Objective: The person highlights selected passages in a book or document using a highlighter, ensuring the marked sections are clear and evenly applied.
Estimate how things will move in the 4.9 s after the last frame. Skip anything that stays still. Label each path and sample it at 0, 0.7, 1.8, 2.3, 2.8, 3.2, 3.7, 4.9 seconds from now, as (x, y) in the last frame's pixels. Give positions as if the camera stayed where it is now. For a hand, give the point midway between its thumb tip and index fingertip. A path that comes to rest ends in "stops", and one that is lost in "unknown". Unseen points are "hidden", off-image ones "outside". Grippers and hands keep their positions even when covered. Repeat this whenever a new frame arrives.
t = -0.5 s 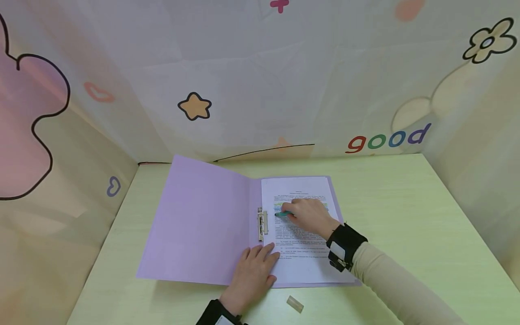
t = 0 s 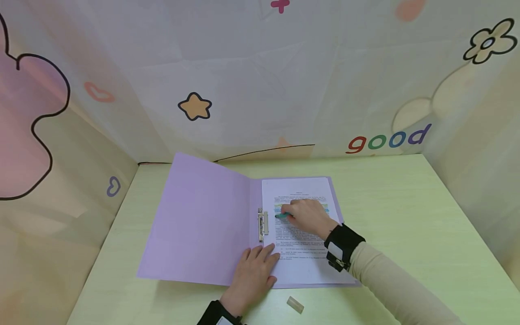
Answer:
green highlighter: (284, 215) (283, 216) (290, 215) (294, 215) (298, 215) (301, 215) (307, 214) (319, 214)
right hand: (287, 212) (287, 211) (294, 210) (296, 210) (300, 210) (303, 210) (308, 210) (320, 210)

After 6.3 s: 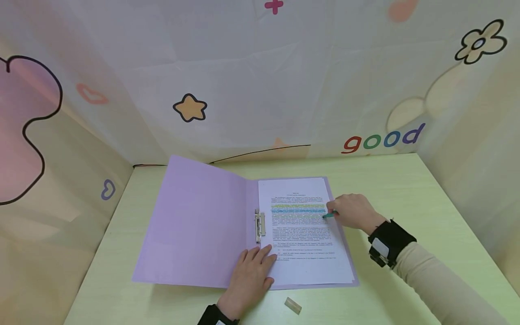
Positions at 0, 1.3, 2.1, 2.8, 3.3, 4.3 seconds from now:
green highlighter: (330, 215) (333, 214) (322, 210) (303, 211) (289, 215) (280, 216)
right hand: (331, 212) (335, 212) (323, 208) (303, 209) (292, 211) (284, 211)

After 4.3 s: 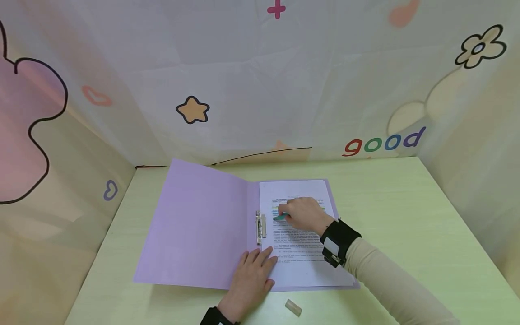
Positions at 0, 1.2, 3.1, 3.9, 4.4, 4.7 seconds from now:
green highlighter: (281, 218) (279, 218) (292, 219) (298, 219) (301, 218) (305, 218)
right hand: (285, 213) (283, 214) (295, 212) (300, 213) (304, 213) (306, 213)

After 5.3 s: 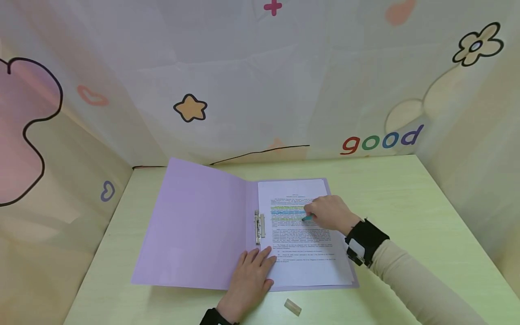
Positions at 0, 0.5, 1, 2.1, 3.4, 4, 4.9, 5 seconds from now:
green highlighter: (309, 218) (317, 222) (323, 221) (334, 221) (335, 218) (322, 216) (290, 222) (288, 223)
right hand: (310, 212) (320, 216) (325, 216) (335, 218) (335, 215) (322, 214) (293, 218) (291, 219)

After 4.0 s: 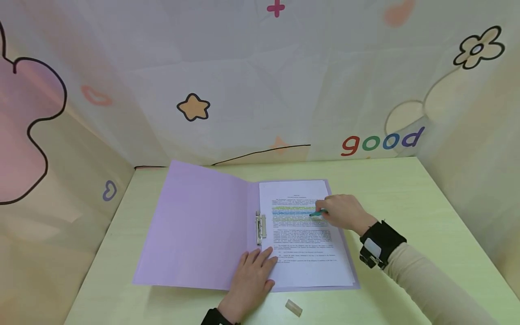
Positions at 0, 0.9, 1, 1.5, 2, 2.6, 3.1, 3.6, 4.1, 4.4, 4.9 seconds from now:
green highlighter: (319, 213) (288, 218) (286, 218) (281, 219) (280, 219) (279, 221) (281, 220) (284, 221) (290, 220) (292, 221) (296, 220)
right hand: (319, 210) (291, 214) (289, 214) (285, 214) (283, 214) (283, 215) (284, 215) (288, 215) (293, 215) (295, 215) (300, 216)

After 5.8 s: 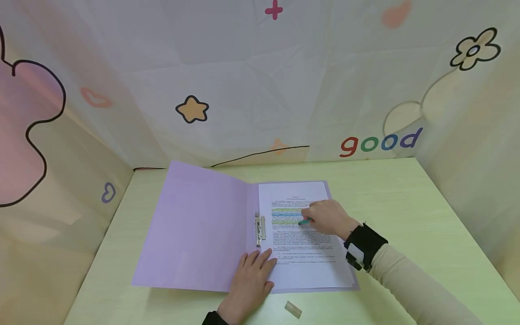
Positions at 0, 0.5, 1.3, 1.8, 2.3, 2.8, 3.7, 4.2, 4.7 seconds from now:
green highlighter: (306, 222) (311, 221) (320, 221) (327, 221) (332, 221) stops
right hand: (307, 217) (313, 217) (322, 217) (328, 218) (334, 218) stops

